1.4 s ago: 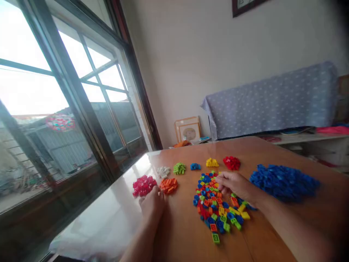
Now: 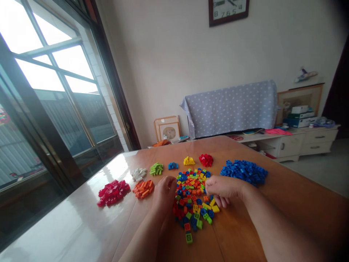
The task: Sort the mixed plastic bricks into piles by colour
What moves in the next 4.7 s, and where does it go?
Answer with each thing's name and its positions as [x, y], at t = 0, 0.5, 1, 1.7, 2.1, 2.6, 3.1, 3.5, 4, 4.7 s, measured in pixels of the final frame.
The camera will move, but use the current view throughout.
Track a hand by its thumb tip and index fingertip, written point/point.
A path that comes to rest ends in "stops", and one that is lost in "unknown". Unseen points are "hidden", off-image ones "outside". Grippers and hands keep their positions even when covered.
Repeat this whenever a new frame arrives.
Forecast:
yellow plastic brick: [213, 202] [209, 201] [208, 201] [200, 176] [193, 170] [189, 159] [190, 161] hidden hidden hidden
left hand: [175, 181]/[176, 183] [175, 183]/[176, 186] [179, 185]/[181, 188] [173, 181]/[175, 183] [172, 180]/[173, 184] [171, 180]/[173, 183] stops
right hand: [210, 195]/[209, 197] [214, 199]/[210, 198] [212, 204]/[210, 201] [201, 177]/[201, 176] [192, 168]/[193, 168] [188, 158]/[189, 158] [188, 156]/[190, 156] [194, 173]/[197, 176] [217, 213]/[216, 208] [210, 205]/[212, 208]

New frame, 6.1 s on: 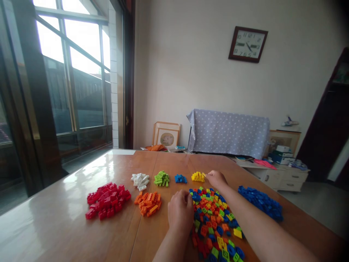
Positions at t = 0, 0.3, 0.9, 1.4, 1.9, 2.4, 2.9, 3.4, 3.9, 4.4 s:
left hand: [189, 196]/[190, 200] [189, 196]/[190, 201] [189, 196]/[190, 201] [188, 196]/[190, 200] [187, 195]/[189, 198] [186, 198]/[188, 197] [185, 201]/[187, 200] [191, 206]/[194, 204] [193, 205]/[198, 203] [189, 203]/[193, 201]
right hand: [207, 176]/[209, 179] [204, 174]/[206, 177] [208, 178]/[205, 174] [203, 177]/[201, 174] [212, 189]/[208, 188] [220, 210]/[215, 210] [226, 205]/[220, 203] [228, 204]/[225, 206] [215, 201]/[209, 198] [215, 198]/[212, 199]

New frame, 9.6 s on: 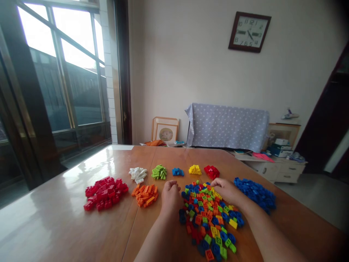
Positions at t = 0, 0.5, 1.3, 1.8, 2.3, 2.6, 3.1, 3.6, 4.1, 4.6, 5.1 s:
left hand: [178, 187]/[177, 183] [183, 187]/[182, 184] [198, 202]/[196, 191] [189, 202]/[194, 192] [188, 200]/[193, 194] [189, 199]/[194, 195] [189, 198]/[193, 195] [190, 197]/[193, 194] [191, 195]/[194, 195] stops
right hand: [215, 189]/[212, 189] [219, 197]/[217, 198] [221, 195]/[219, 196] [231, 190]/[226, 191] [223, 193]/[219, 193] [221, 194]/[217, 196] [219, 193]/[214, 191] [218, 195]/[216, 194] [219, 197]/[215, 195] stops

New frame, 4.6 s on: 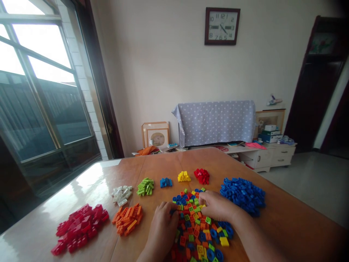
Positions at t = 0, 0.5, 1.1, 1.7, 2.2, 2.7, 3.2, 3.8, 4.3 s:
narrow yellow plastic brick: [202, 207] [202, 207] [199, 207] [198, 207] [178, 205] [161, 216] [162, 211] [151, 215] [154, 216]
left hand: [175, 213]/[179, 211] [176, 212]/[178, 211] [175, 213]/[178, 211] [175, 212]/[178, 211] [181, 213]/[183, 208] [183, 210]/[182, 207] [180, 206]/[180, 205] [172, 200]/[176, 209] [176, 203]/[176, 207]
right hand: [208, 211]/[203, 207] [209, 209]/[204, 206] [209, 211]/[204, 206] [205, 207]/[204, 206] [191, 206]/[191, 206] [185, 213]/[183, 210] [186, 210]/[184, 208] [182, 209]/[180, 207] [182, 208]/[179, 207]

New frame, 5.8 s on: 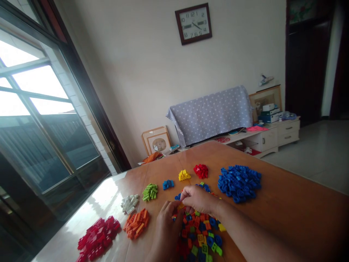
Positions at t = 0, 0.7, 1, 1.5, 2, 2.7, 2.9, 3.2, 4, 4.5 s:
narrow yellow plastic brick: [181, 205] [180, 205] [181, 206] [178, 196] [183, 178] [176, 178] [176, 177] [178, 177] hidden hidden
left hand: [184, 210]/[184, 204] [183, 210]/[183, 204] [183, 210]/[183, 206] [179, 200]/[178, 199] [182, 182]/[182, 180] [174, 181]/[174, 178] [174, 179]/[174, 175] [175, 178]/[175, 174] [182, 181]/[186, 182] [183, 190]/[186, 189]
right hand: [186, 205]/[181, 201] [179, 199]/[186, 205] [178, 200]/[187, 205] [209, 161]/[208, 167] [216, 157]/[213, 163] stops

